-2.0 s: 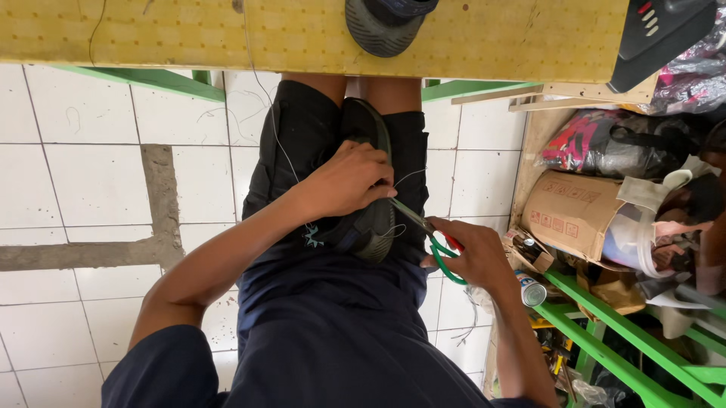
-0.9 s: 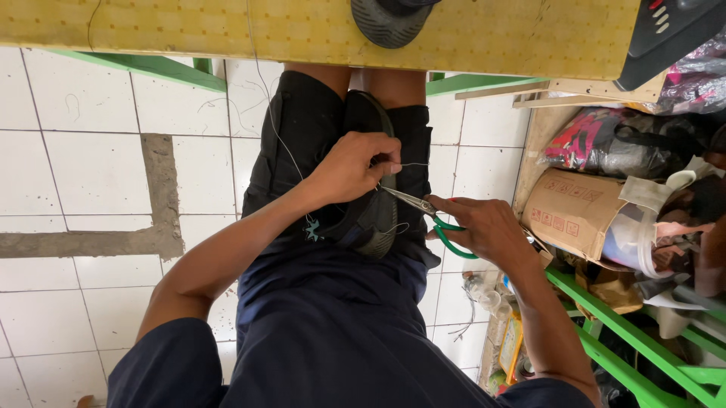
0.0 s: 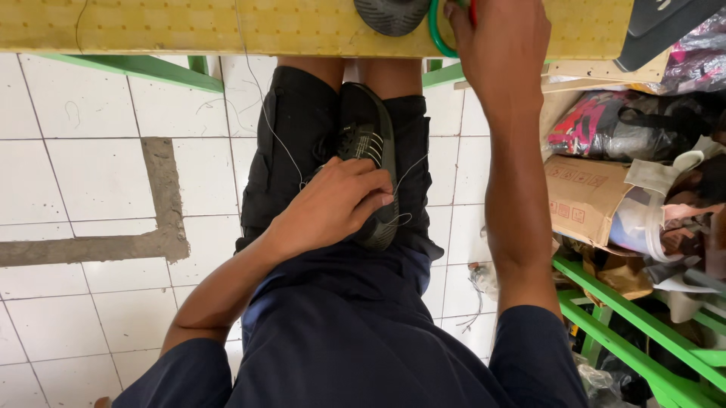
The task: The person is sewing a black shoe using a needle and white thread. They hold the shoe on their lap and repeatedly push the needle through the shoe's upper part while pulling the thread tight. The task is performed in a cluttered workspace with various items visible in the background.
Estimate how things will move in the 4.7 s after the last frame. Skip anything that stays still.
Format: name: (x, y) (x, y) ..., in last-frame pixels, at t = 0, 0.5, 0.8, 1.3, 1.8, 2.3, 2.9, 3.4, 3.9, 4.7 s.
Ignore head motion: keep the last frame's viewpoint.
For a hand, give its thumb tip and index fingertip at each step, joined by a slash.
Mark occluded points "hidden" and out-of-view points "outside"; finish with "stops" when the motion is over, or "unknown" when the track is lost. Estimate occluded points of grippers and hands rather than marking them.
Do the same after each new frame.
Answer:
scissors with green and red handles: (451, 20) (461, 52) stops
white sewing thread: (399, 184) (403, 205) (406, 217) (394, 213) (315, 196) (293, 168) (296, 179) (295, 179) (293, 181) (407, 233)
dark-handled stitching needle (awl): hidden hidden hidden hidden hidden hidden hidden hidden (402, 240) (452, 265)
left hand: (390, 201)/(384, 207) (389, 202)/(391, 202) (316, 191)/(326, 192) (342, 215)/(355, 212) (293, 201)/(294, 208) (327, 203)/(328, 206) (363, 225)/(365, 230) (367, 225)/(367, 224) (363, 230)/(373, 227) (361, 219)/(369, 224)
right hand: (459, 12)/(480, 8) (424, 211)/(423, 224) (429, 233)/(422, 246) (370, 244)/(414, 211) (369, 239)/(402, 195) (376, 242)/(401, 199) (381, 253)/(407, 225) (376, 246)/(405, 263) (374, 244)/(407, 259) (442, 262)/(435, 251)

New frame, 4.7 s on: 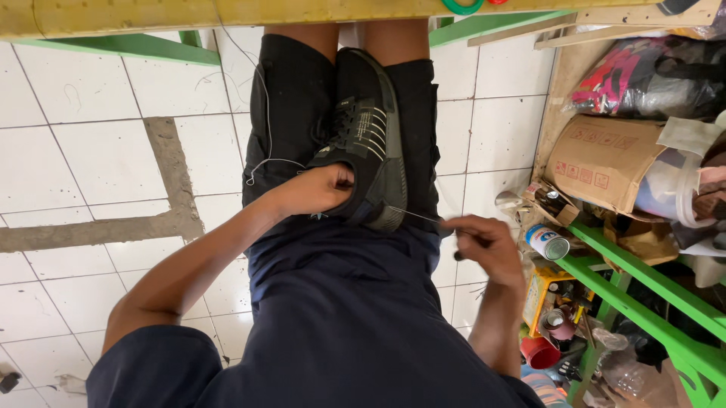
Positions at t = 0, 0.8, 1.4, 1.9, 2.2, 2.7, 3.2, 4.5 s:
black sneaker with white stripes: (368, 141) (367, 144) (358, 141) (352, 144) (357, 136) stops
white sewing thread: (414, 214) (410, 209) (468, 199) (467, 186) (503, 130) (392, 121) (390, 116) (389, 163)
dark-handled stitching needle (awl): (463, 247) (457, 221) (509, 203) (566, 184) (565, 147) (418, 209) (424, 213) hidden
left hand: (365, 202)/(373, 206) (347, 185)/(355, 189) (413, 220)/(411, 224) (447, 243)/(446, 238) (494, 168)/(468, 174) (390, 160)/(397, 173) (410, 161)/(408, 123) (379, 180)/(393, 188)
right hand: (452, 244)/(444, 232) (432, 215)/(427, 221) (574, 190)/(558, 190) (573, 125)/(575, 151) (574, 82)/(571, 109) (395, 212)/(398, 197) (406, 213)/(405, 219) (389, 194)/(386, 198)

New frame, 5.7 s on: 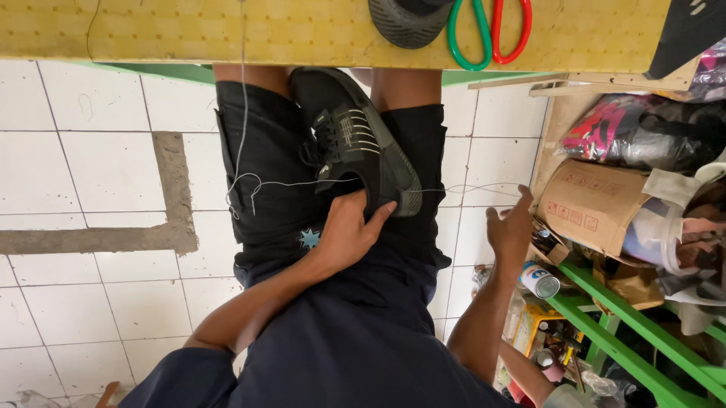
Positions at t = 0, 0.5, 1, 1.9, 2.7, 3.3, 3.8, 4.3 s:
black sneaker with white stripes: (357, 142) (359, 144) (363, 151) (357, 152) (350, 146) (374, 148) stops
white sewing thread: (437, 189) (292, 183) (292, 183) (292, 183) (292, 183) (320, 162) (316, 153) (293, 156)
dark-handled stitching needle (awl): hidden (446, 224) (430, 234) (422, 225) (401, 215) (455, 185) (447, 187) (446, 189)
left hand: (383, 210)/(382, 222) (379, 213)/(383, 213) (386, 219)/(388, 216) (381, 223)/(384, 216) (379, 219)/(384, 218) (407, 193)/(420, 186) (390, 178)/(388, 177) (364, 188)/(371, 184)
right hand: (492, 220)/(522, 196) (461, 213)/(451, 195) (417, 226)/(409, 217) (409, 221)/(404, 219) (400, 219)/(407, 224) (457, 196)/(450, 201) (450, 199)/(447, 202) (446, 202)/(445, 204)

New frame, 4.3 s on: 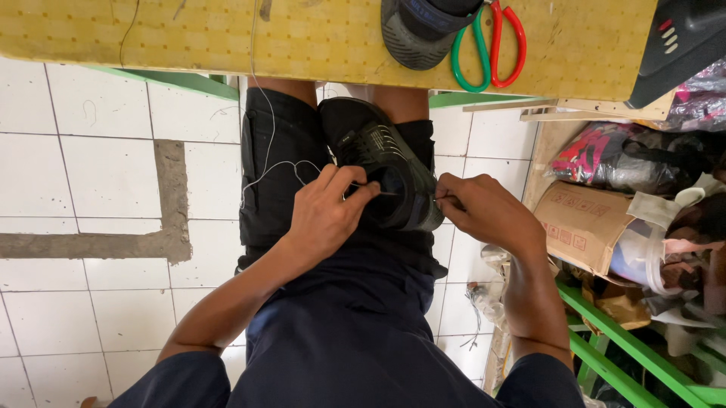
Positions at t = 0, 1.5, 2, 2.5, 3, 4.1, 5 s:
white sewing thread: (304, 163) (311, 186) (312, 188) (319, 179) (318, 175) (436, 190) (444, 191)
dark-handled stitching needle (awl): (447, 199) hidden hidden hidden (462, 236) (467, 192) (487, 226)
left hand: (371, 195)/(377, 192) (406, 213)/(421, 207) (414, 214)/(424, 207) (413, 207)/(418, 201) (401, 205)/(394, 219) (392, 204)/(391, 220) (399, 202)/(399, 216)
right hand: (447, 212)/(446, 213) (450, 214)/(448, 217) (453, 215)/(444, 214) (509, 206)/(502, 208) (468, 208)/(461, 219) (450, 192)/(444, 188) (467, 211)/(461, 204)

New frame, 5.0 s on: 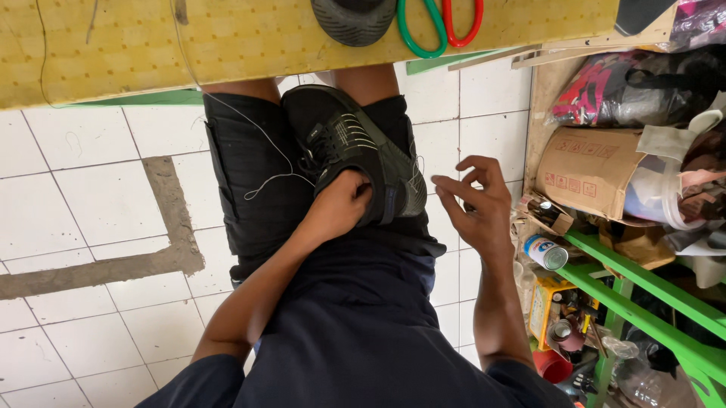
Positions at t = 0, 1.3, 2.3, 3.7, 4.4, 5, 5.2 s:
white sewing thread: (417, 172) (287, 178) (291, 180) (294, 180) (290, 181) (284, 182) (284, 182)
dark-handled stitching needle (awl): (468, 202) hidden (434, 222) (450, 225) (431, 226) (424, 213) (413, 212)
left hand: (375, 190)/(379, 204) (358, 202)/(369, 205) (389, 203)/(387, 205) (380, 208)/(386, 210) (381, 209)/(381, 212) (385, 212)/(385, 215) (388, 203)/(386, 213)
right hand: (446, 189)/(437, 183) (384, 233)/(411, 181) (406, 224)/(425, 208) (440, 218)/(436, 205) (419, 220)/(412, 213) (410, 215)/(417, 221) (400, 213)/(413, 219)

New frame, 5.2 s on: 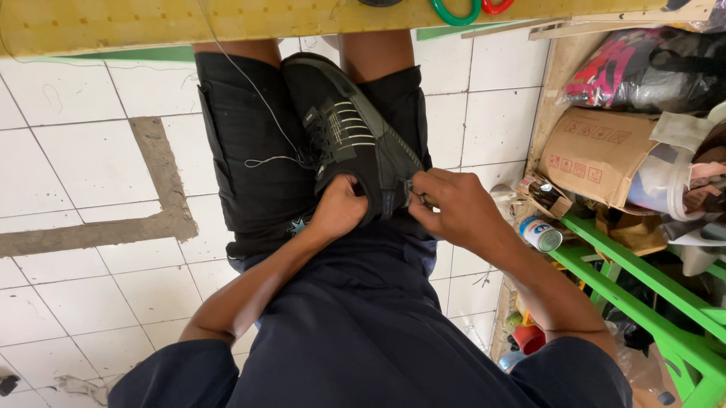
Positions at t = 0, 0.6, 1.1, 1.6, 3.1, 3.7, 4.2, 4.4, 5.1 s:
black sneaker with white stripes: (354, 136) (352, 134) (357, 131) (357, 131) (367, 131) stops
white sewing thread: (286, 158) (286, 158) (282, 160) (284, 159) (292, 161) (290, 161) (454, 175) (451, 180) (293, 159)
dark-handled stitching needle (awl): (423, 199) (418, 195) hidden hidden (461, 197) (439, 174) (531, 195) (515, 201) (449, 228)
left hand: (397, 187)/(393, 198) (377, 193)/(384, 196) (391, 183)/(392, 175) (385, 190)/(384, 188) (402, 170)/(398, 182) (403, 164)/(404, 180) (378, 170)/(383, 174) (371, 168)/(372, 173) (363, 149)/(368, 154)
right hand: (409, 200)/(423, 207) (409, 195)/(418, 202) (429, 197)/(429, 200) (427, 196)/(425, 198) (448, 187)/(442, 183) (445, 181)/(432, 174) (530, 195)/(531, 198) (510, 230)/(518, 223) (415, 263)/(415, 205)

